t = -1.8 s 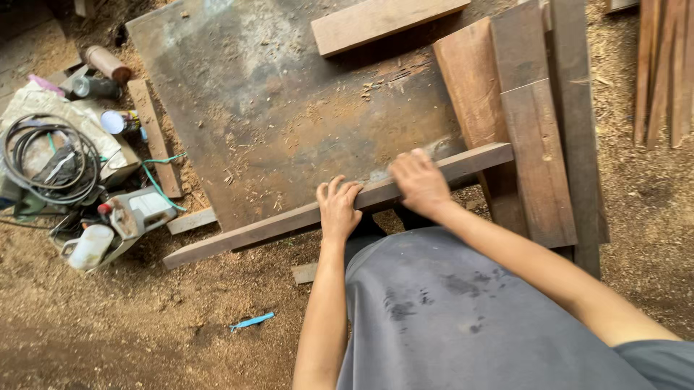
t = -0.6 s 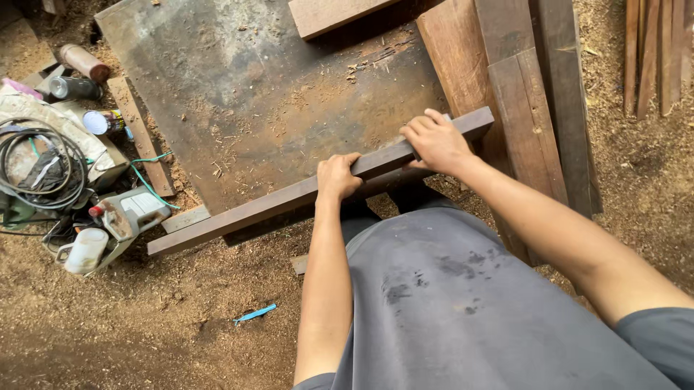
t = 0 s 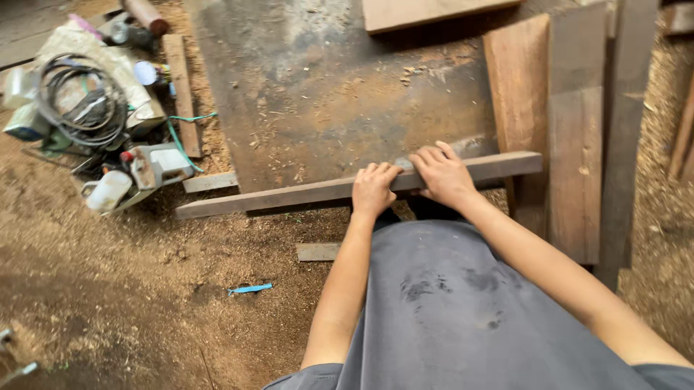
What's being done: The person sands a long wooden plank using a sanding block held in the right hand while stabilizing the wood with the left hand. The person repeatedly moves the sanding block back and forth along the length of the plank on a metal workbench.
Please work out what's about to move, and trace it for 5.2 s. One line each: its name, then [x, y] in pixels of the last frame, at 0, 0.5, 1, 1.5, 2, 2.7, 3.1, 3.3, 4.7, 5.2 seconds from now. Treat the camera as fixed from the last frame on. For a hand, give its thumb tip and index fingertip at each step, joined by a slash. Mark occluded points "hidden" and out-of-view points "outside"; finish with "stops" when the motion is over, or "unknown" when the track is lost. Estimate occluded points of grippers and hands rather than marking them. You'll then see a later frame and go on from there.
long brown wooden plank: [360, 187] [360, 191] [351, 184] [351, 189] [347, 187] [365, 171] [367, 172] [348, 175] [351, 164] [359, 170]
small dark sanding block: [408, 165] [394, 172] [385, 173] [376, 174] [410, 166] [459, 155] [470, 164] [460, 169] [363, 154] [341, 165]
left hand: [388, 187]/[400, 169] [379, 202]/[380, 163] [307, 214]/[296, 177] [309, 209]/[303, 171] [405, 201]/[402, 161] [436, 171]/[411, 146] [422, 188]/[415, 138] [404, 185]/[413, 140] [360, 205]/[347, 167] [321, 213]/[304, 173]
right hand: [423, 191]/[412, 157] [408, 198]/[397, 163] [323, 192]/[305, 169] [355, 205]/[336, 167] [464, 186]/[462, 137] [447, 176]/[445, 128] [465, 170]/[470, 156] [453, 170]/[459, 165] [359, 159]/[359, 155] [335, 172]/[334, 167]

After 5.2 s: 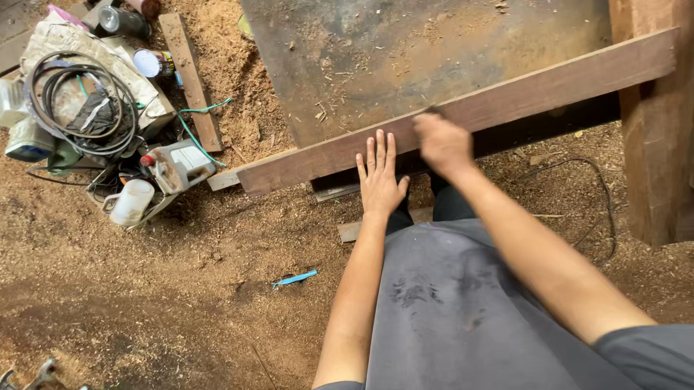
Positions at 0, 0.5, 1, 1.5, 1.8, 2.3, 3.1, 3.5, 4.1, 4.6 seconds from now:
long brown wooden plank: [455, 117] [444, 117] [442, 123] [449, 119] [450, 121] [452, 112] [459, 121] [453, 117] [432, 133] [442, 129]
small dark sanding block: [433, 115] [481, 91] [541, 82] [548, 72] [639, 50] [510, 74] [455, 107] [419, 118] [307, 172] [403, 128]
left hand: [407, 177]/[388, 132] [407, 186]/[383, 134] [432, 168]/[418, 123] [480, 154]/[475, 105] [478, 153]/[478, 104] [427, 158]/[401, 119] [352, 192]/[337, 152] [342, 193]/[321, 155] [302, 207]/[266, 186] [326, 204]/[309, 168]
right hand: [426, 124]/[422, 120] [464, 94]/[466, 92] [515, 82]/[515, 79] [529, 78]/[527, 78] [612, 51]/[613, 46] [496, 84]/[496, 79] [445, 108]/[458, 97] [409, 129]/[409, 119] [307, 191]/[303, 180] [381, 135]/[387, 123]

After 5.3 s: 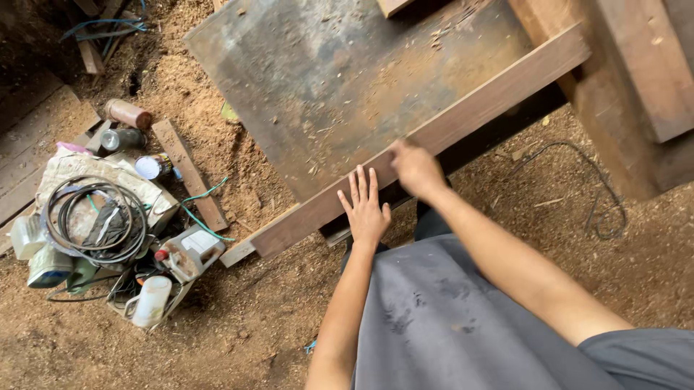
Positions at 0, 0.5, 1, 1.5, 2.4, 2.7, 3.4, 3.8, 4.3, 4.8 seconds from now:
long brown wooden plank: [425, 143] [409, 151] [412, 150] [415, 151] [427, 130] [423, 118] [434, 117] [454, 107] [469, 101] [474, 94]
small dark sanding block: [406, 146] [478, 102] [481, 97] [451, 118] [497, 87] [490, 84] [491, 89] [503, 72] [508, 80] [484, 88]
left hand: [386, 206]/[369, 168] [424, 177]/[404, 132] [423, 177]/[407, 130] [442, 160]/[432, 113] [465, 132]/[454, 83] [463, 108]/[452, 87] [467, 110]/[468, 88] [487, 92]/[482, 71] [490, 115]/[470, 69] [471, 121]/[450, 74]
right hand: [397, 159]/[396, 147] [471, 123]/[477, 95] [477, 118]/[485, 95] [450, 135]/[452, 120] [511, 102]/[505, 89] [488, 101]/[485, 70] [494, 104]/[486, 65] [510, 92]/[496, 55] [514, 105]/[496, 64] [496, 105]/[454, 74]

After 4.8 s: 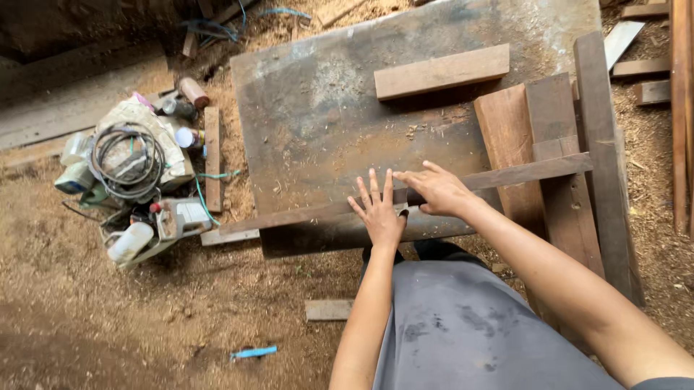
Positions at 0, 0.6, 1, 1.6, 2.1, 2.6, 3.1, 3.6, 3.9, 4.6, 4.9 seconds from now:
long brown wooden plank: [406, 196] [400, 194] [404, 191] [401, 193] [400, 194] [394, 183] [394, 178] [400, 198] [398, 196] [397, 191] [406, 190]
small dark sanding block: [415, 195] [414, 193] [413, 192] [421, 189] [403, 197] [396, 186] hidden hidden hidden [492, 170] [504, 164]
left hand: [399, 216]/[387, 172] [388, 214]/[385, 172] [391, 210]/[389, 170] [390, 214]/[391, 170] [388, 213]/[384, 172] [389, 198]/[377, 168] [389, 191]/[383, 165] [417, 222]/[419, 184] [434, 220]/[434, 182] [444, 221]/[442, 180] [427, 226]/[424, 187]
right hand: [421, 213]/[395, 173] [424, 210]/[405, 170] [425, 217]/[401, 167] [431, 217]/[405, 164] [408, 212]/[391, 167] [391, 200]/[381, 163] [389, 188]/[389, 162] [461, 191]/[464, 160] [438, 196]/[437, 172] [470, 194]/[471, 170] [478, 187]/[482, 161]

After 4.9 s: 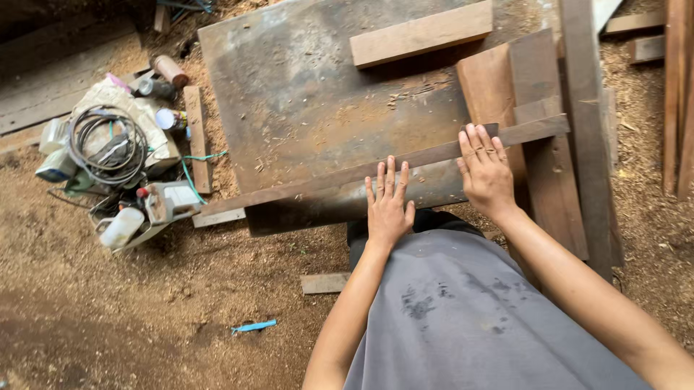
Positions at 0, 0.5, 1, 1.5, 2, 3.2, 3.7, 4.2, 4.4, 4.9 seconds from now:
long brown wooden plank: [386, 167] [383, 164] [379, 157] [360, 164] [363, 166] [359, 163] [347, 169] [348, 171] [342, 170] [340, 174]
small dark sanding block: [485, 134] [396, 148] [372, 151] [354, 159] [329, 173] [316, 171] [293, 179] [279, 190] [269, 189] [245, 194]
left hand: [410, 203]/[405, 163] [374, 213]/[357, 176] [338, 215]/[323, 178] [312, 221]/[300, 186] [306, 223]/[294, 189] [286, 210]/[282, 188] [261, 216]/[256, 194] [243, 220]/[240, 198] [241, 219]/[235, 197] [234, 216]/[219, 192]
right hand: [459, 160]/[463, 132] [383, 178]/[379, 150] [357, 179]/[358, 153] [343, 185]/[343, 159] [323, 199]/[321, 167] [320, 196]/[320, 176] [294, 203]/[297, 183] [277, 212]/[283, 196] [267, 210]/[272, 194] [245, 217]/[248, 198]

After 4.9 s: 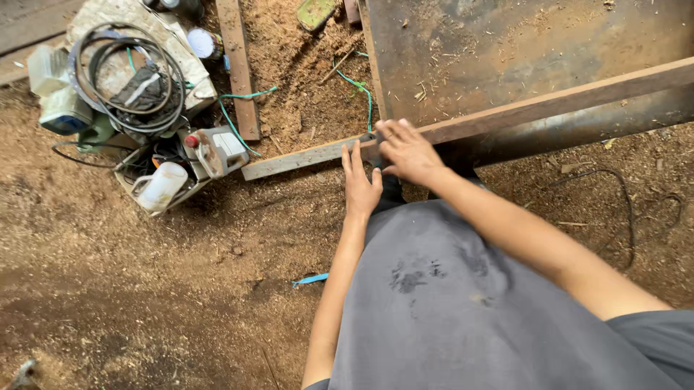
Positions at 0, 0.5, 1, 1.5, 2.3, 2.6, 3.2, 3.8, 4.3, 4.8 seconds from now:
long brown wooden plank: [564, 102] [588, 103] [588, 101] [583, 105] [590, 110] [585, 114] [605, 103] [600, 108] [615, 91] [623, 87]
small dark sanding block: [383, 143] [413, 139] [403, 153] [421, 142] [389, 150] [404, 146] [450, 128] [496, 125] [597, 89] [590, 85]
left hand: [376, 171]/[356, 142] [375, 169]/[359, 145] [388, 176]/[379, 145] [394, 194]/[390, 153] [380, 190]/[371, 157] [393, 195]/[392, 157] [410, 196]/[412, 158] [434, 190]/[443, 147] [503, 158]/[510, 111] [523, 155]/[529, 103]
right hand: [385, 172]/[388, 147] [409, 173]/[415, 146] [406, 177]/[408, 159] [423, 163]/[425, 150] [394, 172]/[394, 161] [397, 168]/[406, 163] [438, 144]/[447, 144] [480, 143]/[490, 121] [567, 114]/[577, 92] [565, 110]/[573, 95]

